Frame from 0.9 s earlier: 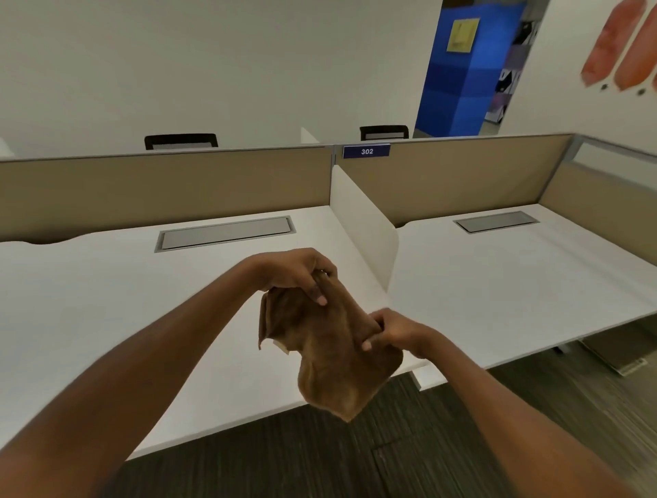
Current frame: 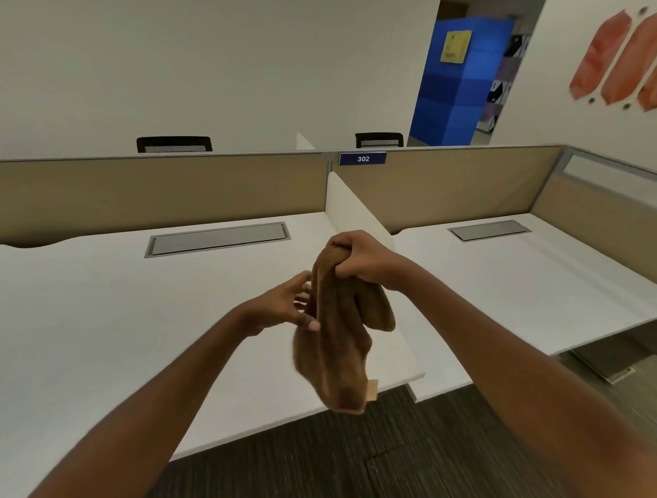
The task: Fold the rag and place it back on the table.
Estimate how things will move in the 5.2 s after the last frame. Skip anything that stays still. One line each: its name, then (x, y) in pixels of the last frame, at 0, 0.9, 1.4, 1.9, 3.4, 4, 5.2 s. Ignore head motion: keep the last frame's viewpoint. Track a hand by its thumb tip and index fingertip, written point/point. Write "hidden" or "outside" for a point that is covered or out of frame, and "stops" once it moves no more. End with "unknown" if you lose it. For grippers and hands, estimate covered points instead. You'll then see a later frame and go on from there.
brown cloth rag: (339, 327) (331, 318) (324, 316) (323, 315) (307, 303) (314, 247) (313, 252)
left hand: (324, 325)/(328, 282) (338, 265)/(338, 268) (326, 258)/(326, 259) (320, 279)/(312, 269) (267, 268)/(269, 263) (285, 260)/(282, 234) (288, 241)/(283, 243)
right hand: (339, 270)/(327, 264) (358, 266)/(376, 254) (373, 291)/(336, 307) (358, 293)/(348, 296) (343, 269)/(349, 266) (333, 221)/(334, 222) (331, 235)/(328, 234)

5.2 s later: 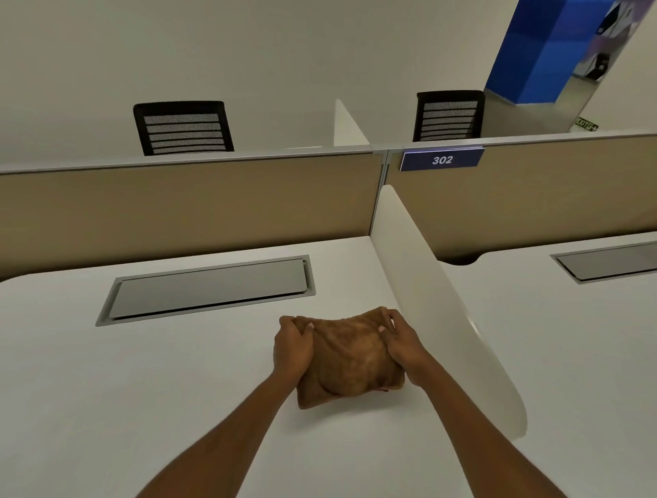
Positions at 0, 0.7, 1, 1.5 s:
brown cloth rag: (347, 356) (341, 350) (342, 353) (329, 382)
left hand: (307, 322)/(298, 323) (328, 350)/(294, 336) (331, 370)/(313, 335) (302, 366)/(267, 324)
right hand: (381, 322)/(375, 314) (349, 357)/(360, 332) (348, 365)/(360, 332) (322, 378)/(344, 325)

